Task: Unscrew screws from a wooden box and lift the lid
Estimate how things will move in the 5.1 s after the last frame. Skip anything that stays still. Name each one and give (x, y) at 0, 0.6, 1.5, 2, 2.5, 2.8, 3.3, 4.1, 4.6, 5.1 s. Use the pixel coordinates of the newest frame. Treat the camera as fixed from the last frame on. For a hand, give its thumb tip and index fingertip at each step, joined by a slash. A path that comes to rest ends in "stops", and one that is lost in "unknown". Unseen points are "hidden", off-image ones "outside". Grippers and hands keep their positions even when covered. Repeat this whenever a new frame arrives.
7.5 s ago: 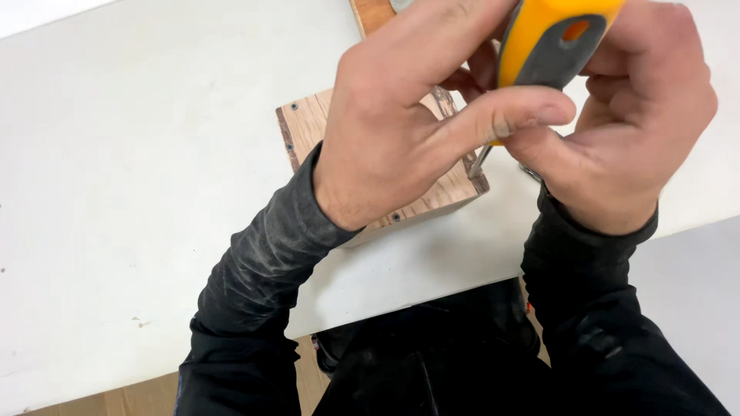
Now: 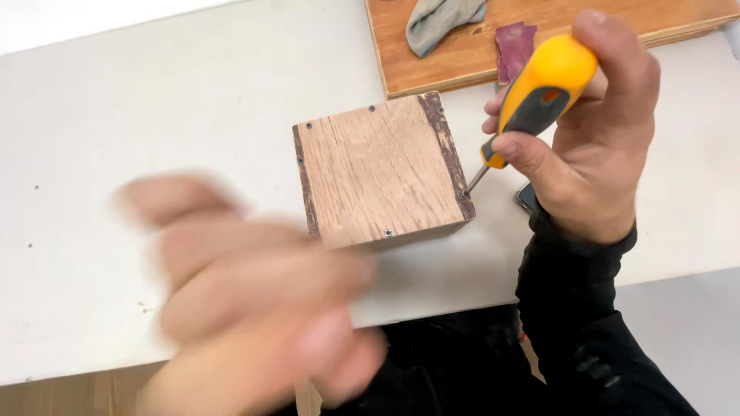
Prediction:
yellow and grey screwdriver: (526, 113) (531, 100) (522, 93) (520, 90) (526, 79) (520, 84) (509, 75) (517, 84) (504, 80) (496, 78)
right hand: (495, 130)/(592, 20) (534, 133)/(647, 11) (489, 144)/(586, 9) (483, 143)/(559, 13) (485, 137)/outside (513, 131)/outside (487, 111)/(553, 8) (523, 117)/(575, 12) (505, 124)/(545, 23) (470, 125)/(495, 75)

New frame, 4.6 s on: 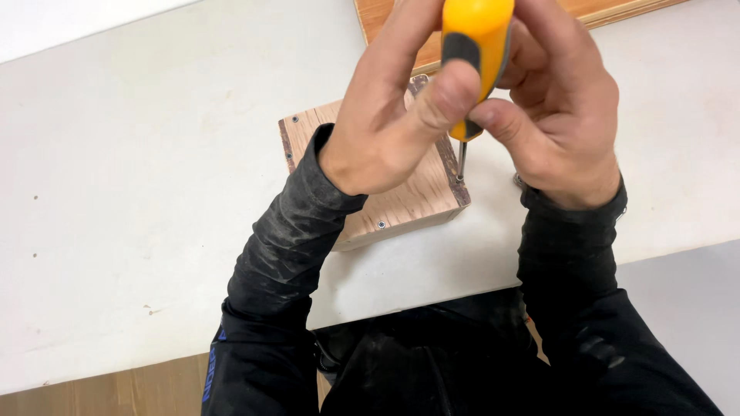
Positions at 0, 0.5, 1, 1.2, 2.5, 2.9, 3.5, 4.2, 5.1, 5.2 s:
yellow and grey screwdriver: (473, 64) (466, 62) (479, 67) (487, 76) (627, 73) (619, 79) outside outside outside outside
small dark screw: (460, 179) (458, 178) (465, 177) (466, 176) (455, 181) hidden hidden hidden (317, 117) (317, 117)
left hand: (466, 89)/(492, 13) (490, 89)/outside (490, 88)/(477, 2) (470, 75)/outside (456, 192)/(456, 181) (465, 154)/(437, 142) (275, 92)/(278, 95) (305, 102)/(305, 105) (312, 108)/(310, 108) (313, 109)/(311, 108)
right hand: (481, 110)/outside (447, 114)/(469, 58) (447, 123)/(464, 70) (472, 129)/(468, 99) (664, 31)/outside (653, 33)/outside outside outside outside outside

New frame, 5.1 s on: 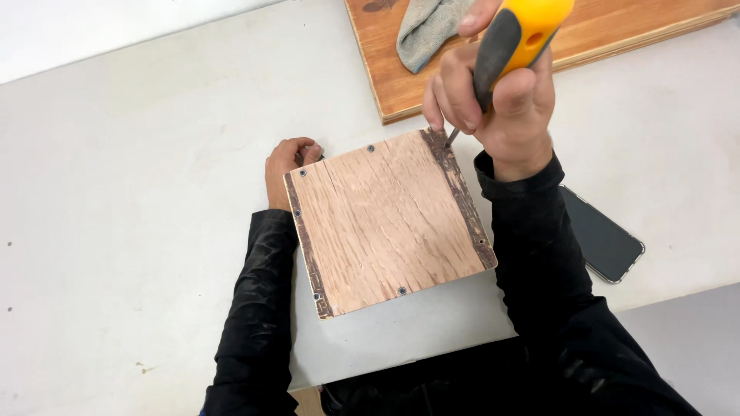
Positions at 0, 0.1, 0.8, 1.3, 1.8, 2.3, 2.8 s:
yellow and grey screwdriver: (505, 55) (507, 54) (494, 45) (505, 61) (473, 51) (491, 66) (475, 69)
right hand: (528, 89)/(463, 33) (533, 92)/(467, 41) (454, 54)/outside (531, 74)/(527, 36) (450, 84)/outside (545, 51)/outside (480, 62)/outside

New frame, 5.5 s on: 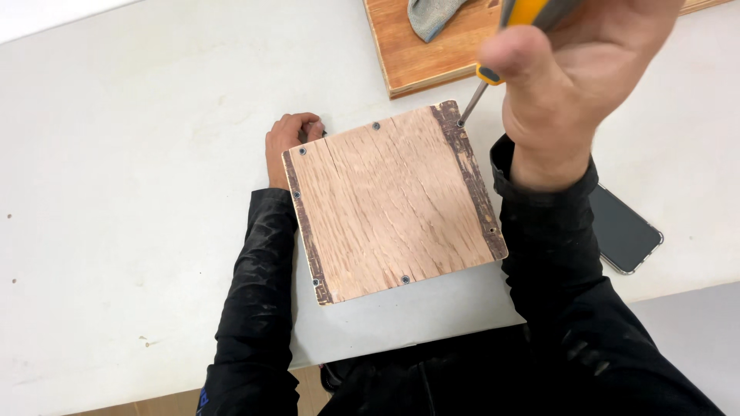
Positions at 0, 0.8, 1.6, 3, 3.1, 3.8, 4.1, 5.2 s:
yellow and grey screwdriver: hidden (511, 23) (538, 21) (528, 12) (523, 12) (498, 6) stops
small dark screw: hidden (456, 121) (457, 119) (480, 129) (480, 131) (475, 132) (473, 132) hidden
left hand: (318, 126)/(318, 125) (318, 126)/(317, 124) (317, 125)/(316, 123) (504, 107)/(478, 102) (504, 110)/(474, 100) (504, 113)/(465, 90) (490, 101)/(495, 104) (484, 116)/(459, 114)

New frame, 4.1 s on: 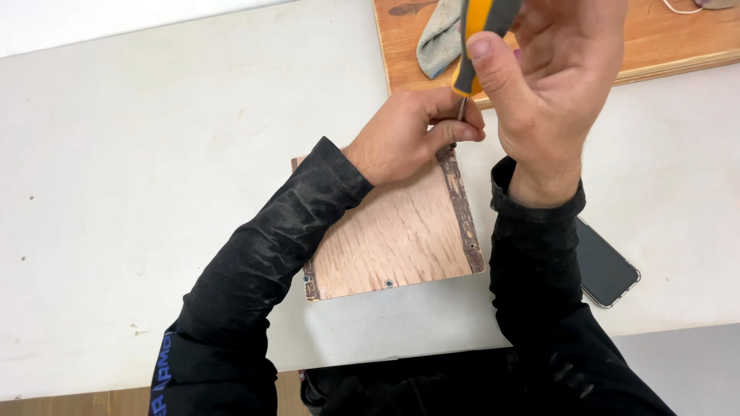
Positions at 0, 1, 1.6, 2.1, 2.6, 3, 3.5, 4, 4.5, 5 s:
yellow and grey screwdriver: (476, 52) (481, 51) (479, 52) (494, 46) (432, 59) (415, 68) (410, 75) (399, 63) (391, 62) (409, 60)
small dark screw: (452, 146) hidden hidden (316, 102) hidden hidden hidden hidden (215, 163) (215, 163)
left hand: (477, 129)/(481, 132) (473, 143)/(452, 138) (463, 133)/(462, 130) (329, 91)/(325, 81) (329, 160)/(334, 157) (336, 157)/(341, 156) (246, 159)/(250, 156) (231, 111)/(234, 106) (349, 125)/(357, 122) (383, 133)/(393, 133)
right hand: (477, 27)/outside (466, 26)/outside (490, 20)/(515, 9) (527, 13)/outside (443, 30)/outside (420, 42)/(439, 0) (411, 52)/(416, 39) (393, 58)/(429, 9) (382, 60)/(416, 9) (392, 54)/outside

